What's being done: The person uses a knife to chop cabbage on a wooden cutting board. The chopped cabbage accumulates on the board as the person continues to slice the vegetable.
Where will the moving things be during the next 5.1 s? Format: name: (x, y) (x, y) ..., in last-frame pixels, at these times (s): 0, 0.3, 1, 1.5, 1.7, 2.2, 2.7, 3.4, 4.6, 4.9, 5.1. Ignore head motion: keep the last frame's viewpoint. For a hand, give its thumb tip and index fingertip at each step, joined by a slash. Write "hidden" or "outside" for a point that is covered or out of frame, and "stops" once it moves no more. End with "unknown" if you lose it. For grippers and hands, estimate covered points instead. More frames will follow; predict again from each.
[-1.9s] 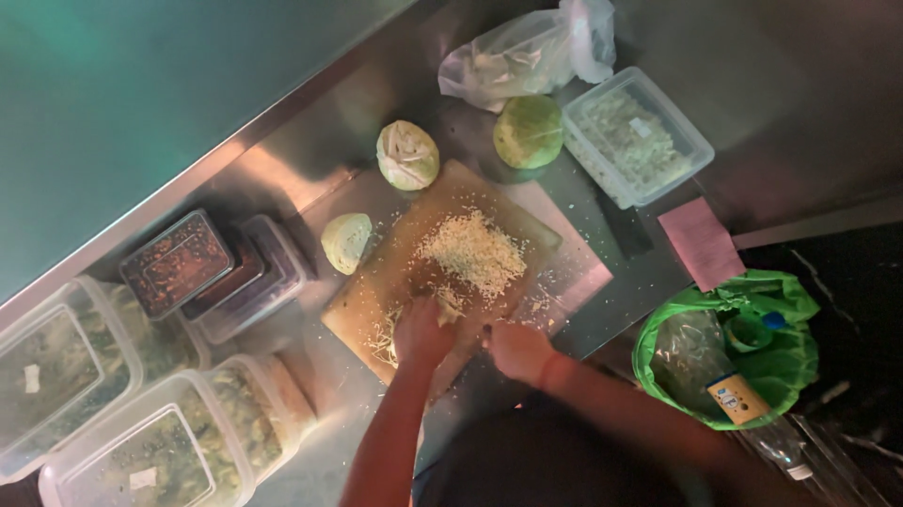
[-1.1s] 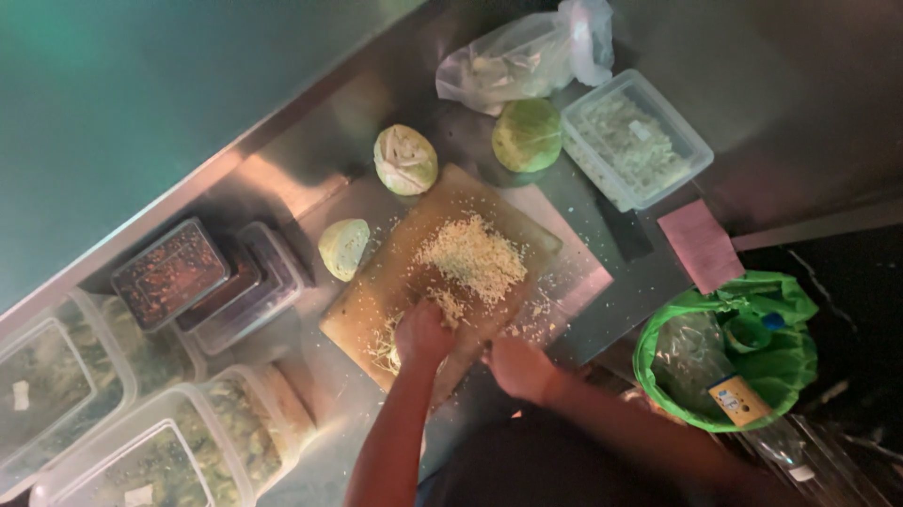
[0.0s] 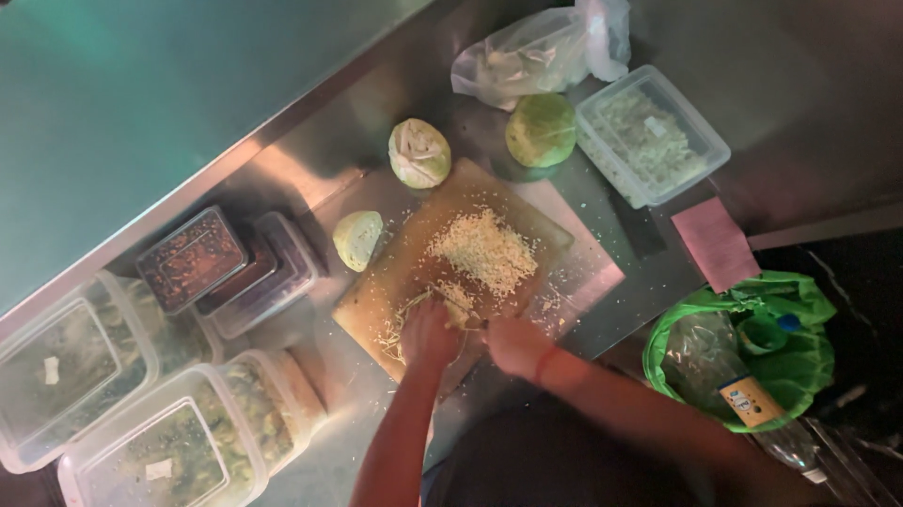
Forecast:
kitchen knife: (464, 318) (470, 327) (468, 321) (485, 296) (480, 297) (465, 320) (466, 322) (463, 332) (459, 328) (456, 327) (457, 320)
left hand: (453, 328)/(445, 318) (451, 323)/(447, 311) (457, 326)/(444, 313) (469, 328)/(418, 281) (475, 342)/(428, 295) (459, 336)/(448, 317) (461, 334)/(450, 316) (461, 332)/(449, 320) (458, 343)/(443, 326) stops
right hand: (486, 339)/(496, 340) (489, 343)/(502, 346) (502, 356)/(508, 359) (510, 334)/(529, 330) (508, 338)/(525, 336) (487, 346)/(498, 347) (489, 348)/(500, 354) (490, 359)/(497, 361) (484, 359)/(492, 356) (484, 360)/(494, 356) (482, 362)/(496, 362)

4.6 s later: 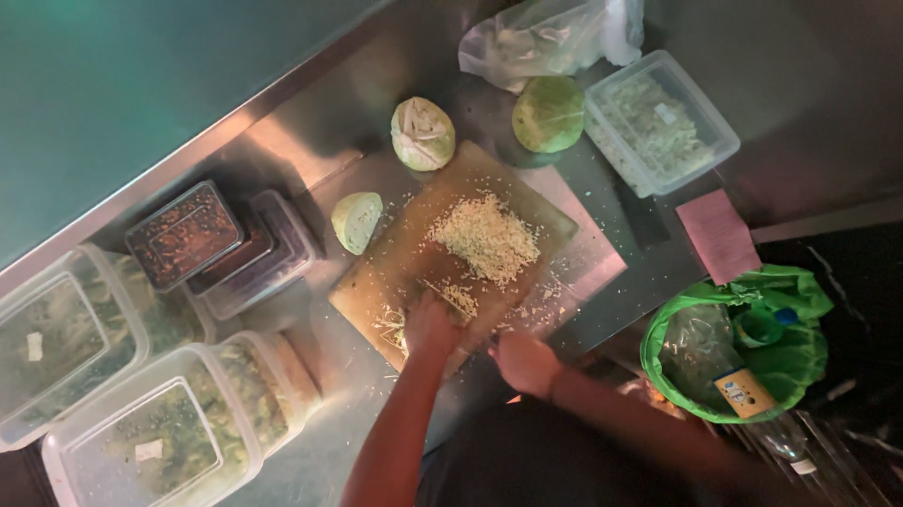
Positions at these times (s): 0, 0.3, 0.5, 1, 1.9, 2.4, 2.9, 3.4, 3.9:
kitchen knife: (463, 314) (460, 313) (460, 306) (461, 317) (461, 317) (456, 318) (463, 323) (472, 285) (492, 267)
bunch of sliced cabbage strips: (418, 324) (418, 321) (418, 318) (420, 324) (416, 322) (416, 319) (422, 320) (434, 317) (439, 333)
left hand: (462, 329)/(446, 312) (458, 328)/(446, 314) (461, 324)/(447, 311) (464, 331)/(446, 311) (452, 327)/(443, 310) (457, 332)/(446, 313) (457, 330)/(442, 312) (459, 333)/(433, 305) (442, 289)/(431, 266)
right hand: (488, 346)/(495, 342) (488, 347)/(497, 343) (485, 349)/(499, 349) (485, 347)/(497, 347) (485, 357)/(501, 356) (483, 353)/(495, 354) (487, 353)/(494, 355) (503, 322)/(520, 320) (514, 321)/(534, 325)

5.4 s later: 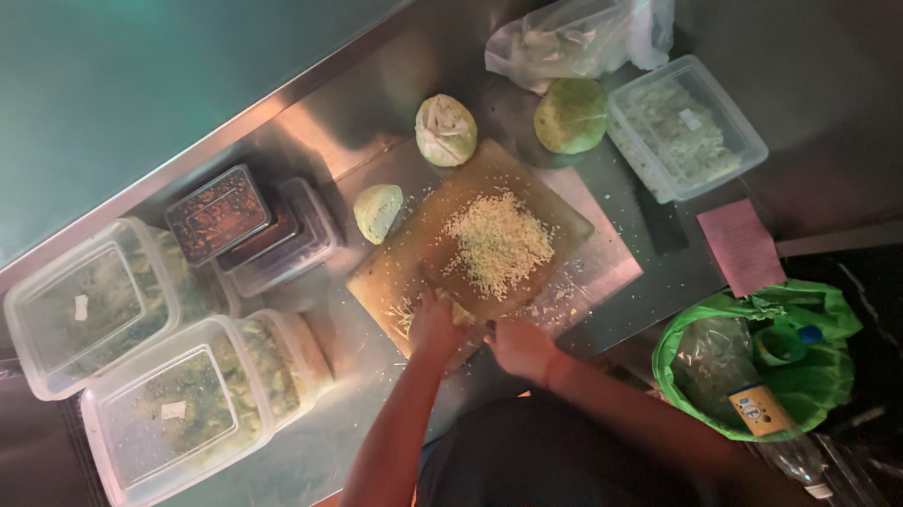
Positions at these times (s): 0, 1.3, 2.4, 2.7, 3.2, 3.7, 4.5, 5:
kitchen knife: (464, 307) (466, 328) (458, 315) (461, 315) (479, 279) (475, 309) (488, 279) (479, 295)
bunch of sliced cabbage strips: (439, 313) (426, 321) (425, 320) (427, 316) (434, 314) (440, 312) (460, 298) (452, 314)
left hand: (465, 333)/(448, 306) (462, 328)/(448, 310) (448, 327)/(443, 309) (454, 327)/(445, 315) (461, 327)/(444, 312) (467, 334)/(422, 292) (477, 319)/(452, 277) (467, 312)/(455, 298)
right hand: (485, 338)/(496, 336) (482, 347)/(494, 347) (480, 358)/(492, 361) (483, 356)/(492, 356) (509, 320)/(525, 317) (505, 339)/(522, 339) (505, 319)/(514, 317) (495, 326)/(502, 326)

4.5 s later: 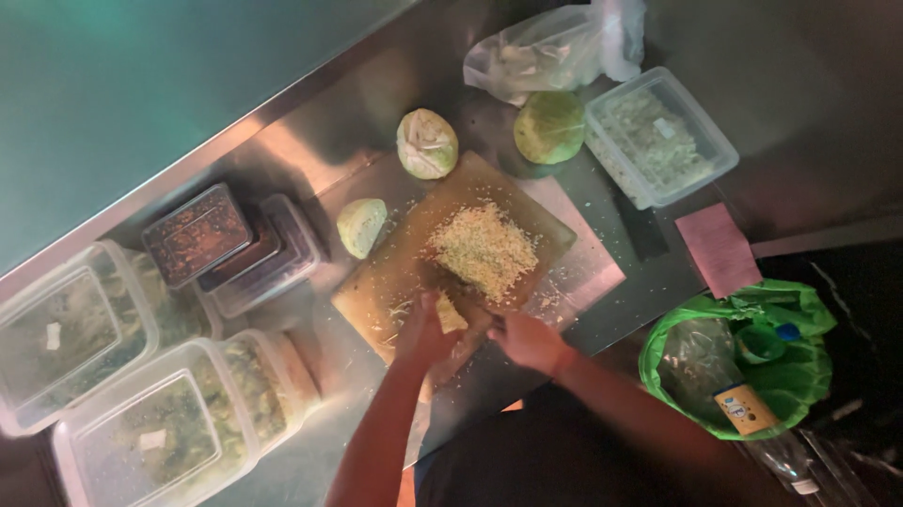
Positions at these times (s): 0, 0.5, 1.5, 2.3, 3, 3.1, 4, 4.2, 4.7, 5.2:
kitchen knife: (468, 296) (460, 313) (459, 318) (457, 329) (465, 305) (468, 301) (457, 333) (449, 321) (454, 333) (452, 333)
bunch of sliced cabbage strips: (442, 317) (435, 333) (440, 335) (438, 339) (440, 323) (440, 315) (430, 319) (427, 321) stops
left hand: (460, 337)/(432, 296) (449, 331)/(436, 316) (451, 333)/(436, 316) (450, 331)/(436, 320) (454, 332)/(432, 314) (465, 334)/(423, 314) (450, 337)/(435, 320) (448, 339)/(434, 324) stops
right hand: (487, 334)/(496, 332) (478, 343)/(485, 342) (478, 348)/(490, 346) (477, 352)/(487, 355) (491, 337)/(498, 328) (501, 335)/(512, 331) (477, 363)/(486, 363) (473, 365)/(482, 366) (470, 361)/(477, 356) (467, 367)/(476, 364)

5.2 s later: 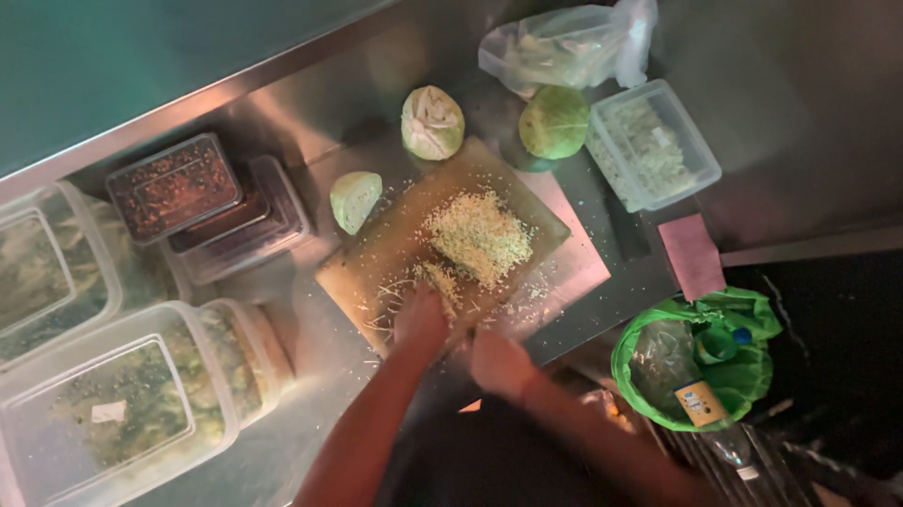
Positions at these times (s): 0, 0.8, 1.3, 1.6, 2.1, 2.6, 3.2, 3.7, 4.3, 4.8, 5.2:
kitchen knife: (451, 313) (454, 318) (465, 293) (459, 286) (459, 306) (454, 305) (453, 304) (503, 254) (488, 275) (503, 270) (501, 277)
bunch of sliced cabbage strips: (426, 303) (430, 304) (429, 306) (437, 307) (438, 314) (439, 316) (441, 317) (434, 321) (438, 312) (424, 319) (433, 320)
left hand: (446, 319)/(437, 306) (447, 317)/(439, 305) (443, 325)/(435, 312) (447, 329)/(431, 299) (446, 321)/(432, 299) (450, 320)/(440, 298) (450, 321)/(437, 297) (433, 286)/(445, 276) (415, 300)/(422, 283) (479, 298)/(468, 300) (411, 312)/(411, 303)
right hand: (466, 348)/(474, 346) (464, 349)/(472, 348) (486, 331)/(502, 327) (479, 325)/(491, 324) (479, 336)/(481, 333) (478, 338)/(480, 337) (475, 341)/(478, 335) (528, 314)/(544, 321) (518, 323)/(531, 321) (532, 323)/(547, 326) (535, 325)/(548, 325)

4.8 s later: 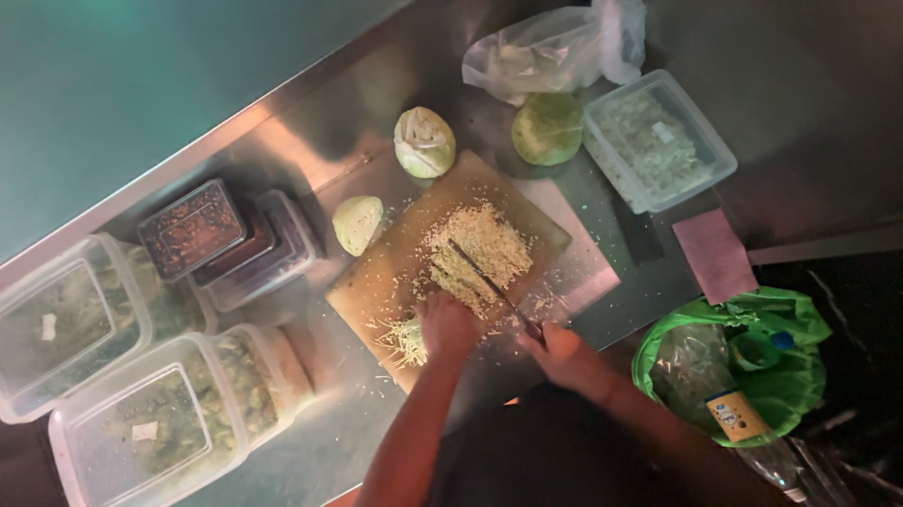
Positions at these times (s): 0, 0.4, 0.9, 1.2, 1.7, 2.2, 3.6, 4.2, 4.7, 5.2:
kitchen knife: (492, 286) (490, 293) (461, 304) (454, 333) (454, 334) (453, 341) (462, 307) (462, 323) (455, 316) (461, 325)
bunch of sliced cabbage strips: (416, 338) (425, 338) (430, 333) (425, 337) (429, 338) (425, 341) (440, 326) (438, 339) stops
left hand: (470, 315)/(461, 317) (403, 331)/(404, 321) (448, 351)/(429, 313) (440, 342)/(436, 326) (431, 339)/(434, 330) (437, 346)/(433, 334) (446, 335)/(434, 323) (443, 330)/(434, 320) stops
right hand: (522, 341)/(541, 342) (524, 342)/(541, 341) (488, 353)/(508, 350) (469, 359)/(486, 354) (463, 371)/(473, 370) (461, 366)/(473, 362) (480, 336)/(493, 334) (481, 351)/(490, 350) stops

